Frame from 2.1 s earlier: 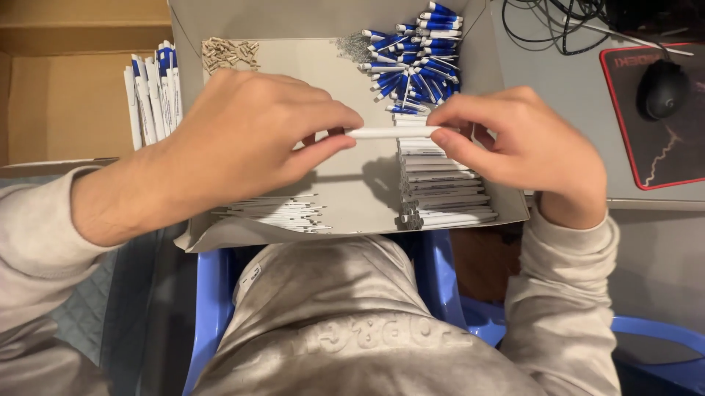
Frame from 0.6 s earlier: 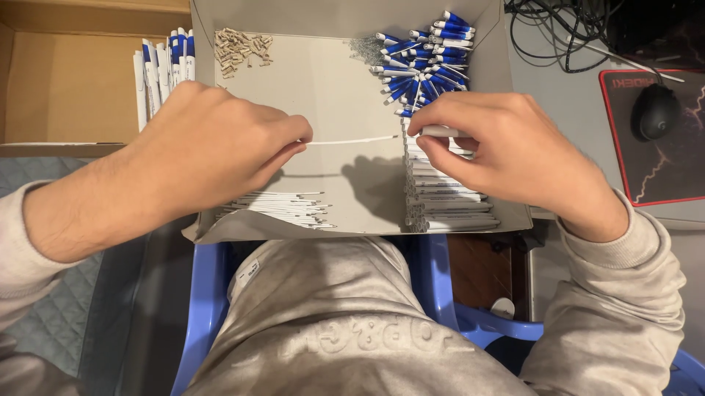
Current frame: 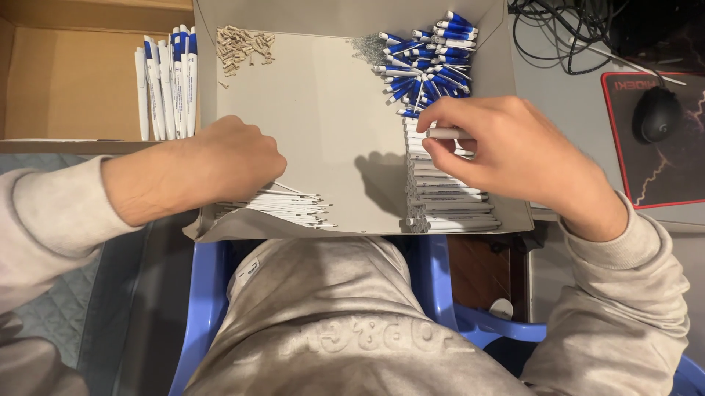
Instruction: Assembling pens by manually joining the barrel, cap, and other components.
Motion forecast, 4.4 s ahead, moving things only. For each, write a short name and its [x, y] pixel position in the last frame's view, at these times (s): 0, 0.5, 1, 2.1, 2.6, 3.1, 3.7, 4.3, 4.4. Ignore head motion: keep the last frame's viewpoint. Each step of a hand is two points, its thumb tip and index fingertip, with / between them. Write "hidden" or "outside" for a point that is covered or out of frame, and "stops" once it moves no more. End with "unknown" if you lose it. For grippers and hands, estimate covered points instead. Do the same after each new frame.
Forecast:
white pen barrel: [456, 133] [443, 132] [422, 143] [450, 191] [447, 212] [448, 212] hidden hidden hidden
white pen barrel: [142, 96] [142, 96] [142, 96] [142, 96] [142, 96] [142, 96] [142, 96] outside outside
blue pen cap: hidden hidden hidden hidden hidden hidden [127, 47] outside outside
left hand: [235, 164]/[242, 182] [330, 170]/[328, 156] [378, 160]/[379, 173] [335, 31]/[332, 32] unknown
right hand: [431, 146]/[425, 133] [420, 145]/[408, 131] [404, 152]/[401, 146] [454, 194]/[433, 188] [451, 218]/[431, 210] [451, 220]/[432, 209] [460, 224]/[438, 215] [453, 207]/[440, 197] [449, 190]/[441, 178]

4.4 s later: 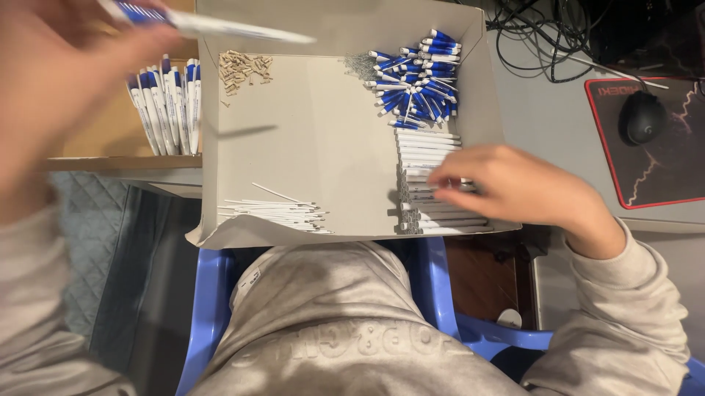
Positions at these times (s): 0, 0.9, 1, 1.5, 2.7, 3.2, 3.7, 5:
white pen barrel: [226, 27] [378, 164] [377, 164] [380, 166] [379, 176] [379, 171] [381, 173] [380, 167]
blue pen cap: [138, 13] [334, 165] [332, 164] [335, 165] [335, 178] [332, 173] [336, 173] [321, 168]
left hand: [171, 31]/[141, 18] [317, 178]/[324, 156] [319, 176]/[328, 157] [325, 174]/[334, 161] [324, 185]/[332, 177] [324, 182]/[335, 167] [318, 177]/[328, 175] [303, 170]/[319, 168]
right hand: [437, 198]/[430, 187] [410, 168]/[412, 185] [410, 163]/[401, 178] [414, 162]/[414, 181] [412, 170]/[419, 186] [413, 165]/[412, 182] [411, 170]/[409, 180] [425, 162]/[416, 177]

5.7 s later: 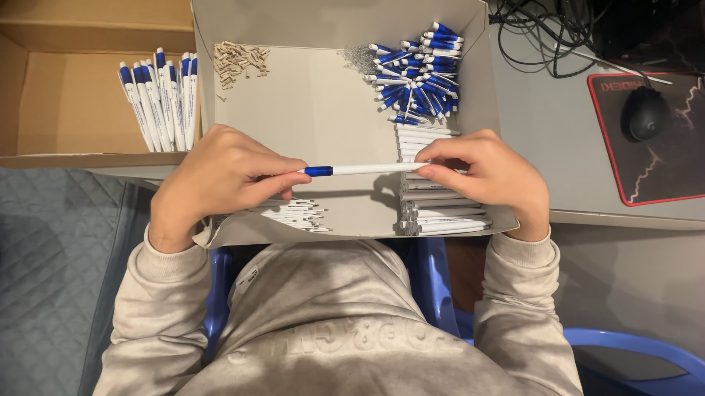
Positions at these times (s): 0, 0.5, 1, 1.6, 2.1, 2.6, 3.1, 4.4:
right hand: [424, 164]/[415, 170] [425, 164]/[424, 172] [424, 156]/[434, 181] [425, 158]/[422, 175] [423, 166]/[419, 169] [424, 166]/[419, 172] [422, 165]/[421, 178] [422, 168]/[417, 174]

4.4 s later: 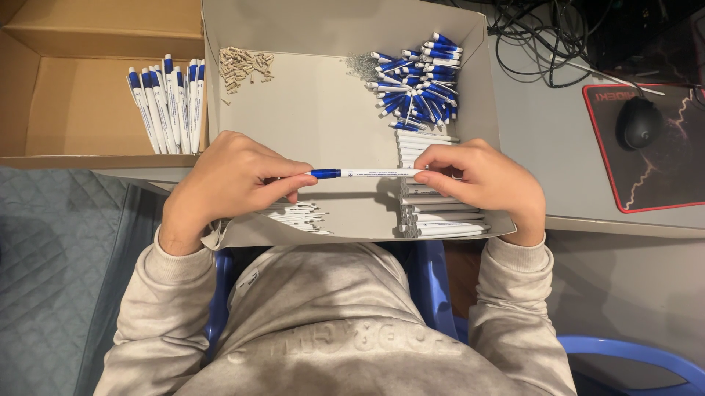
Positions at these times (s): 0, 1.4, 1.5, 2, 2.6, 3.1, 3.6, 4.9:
white pen barrel: [384, 173] [384, 173] [384, 172] [385, 172] [386, 173] [390, 164] [401, 151] [397, 159]
blue pen cap: [325, 174] [325, 175] [325, 175] [326, 173] [326, 173] [324, 166] [295, 145] [254, 32]
left hand: [305, 177]/[324, 177] [305, 177]/[324, 177] [306, 178]/[325, 177] [305, 177]/[324, 177] [306, 177]/[325, 177] [300, 170]/[315, 174] [274, 144]/[295, 138] [241, 27]/[201, 39]
right hand: [422, 173]/[417, 178] [424, 168]/[415, 174] [423, 166]/[419, 179] [423, 168]/[417, 177] [422, 169]/[415, 180] [428, 164]/[417, 168] [437, 155]/[423, 163] [437, 163]/[430, 165]

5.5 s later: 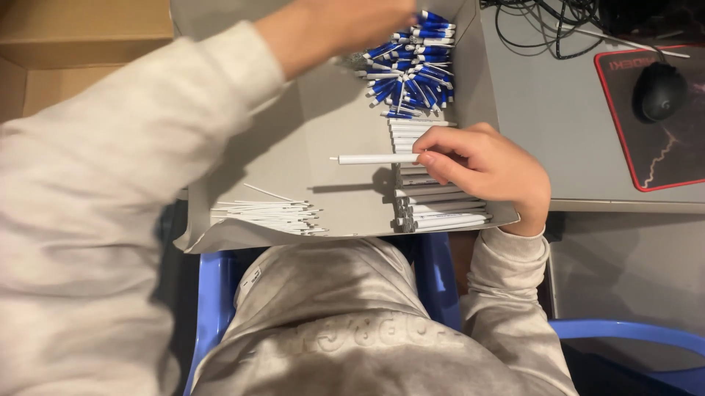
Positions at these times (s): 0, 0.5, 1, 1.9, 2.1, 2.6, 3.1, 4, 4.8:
white pen barrel: [382, 158] [382, 159] [386, 151] [420, 163] [419, 162] [421, 159] [422, 160] [429, 154] [429, 157]
thin white ink refill: [334, 158] [336, 157] [340, 146] hidden hidden [363, 162] [344, 163] [310, 168] [285, 192]
right hand: [425, 152]/[416, 162] [428, 150]/[417, 162] [428, 152]/[424, 157] [414, 175]/[404, 160] [417, 170]/[404, 162] [420, 166]/[412, 160] [420, 166]/[415, 160] [425, 160]/[422, 153] [428, 162]/[413, 160]

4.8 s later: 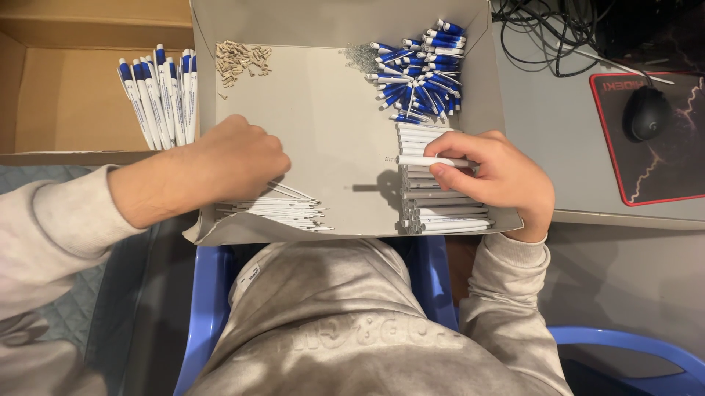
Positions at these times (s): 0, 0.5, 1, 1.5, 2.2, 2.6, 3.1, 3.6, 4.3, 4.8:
white pen barrel: [436, 162] [437, 163] [434, 161] [433, 160] [441, 185] [446, 209] [445, 209] hidden hidden hidden
thin white ink refill: [290, 189] [282, 192] [273, 195] stops
left hand: [258, 178]/[264, 174] [265, 195]/[271, 198] [330, 161]/[329, 149] [378, 153]/[358, 154] [341, 63]/[328, 57] [338, 31]/[335, 31] unknown
right hand: [436, 166]/[421, 164] [436, 166]/[420, 164] [437, 162]/[420, 158] [438, 162]/[420, 157] [452, 192]/[437, 180] [459, 219]/[443, 209] [459, 225]/[452, 213] [457, 216]/[449, 207] [459, 213]/[443, 201] [462, 213]/[443, 197]

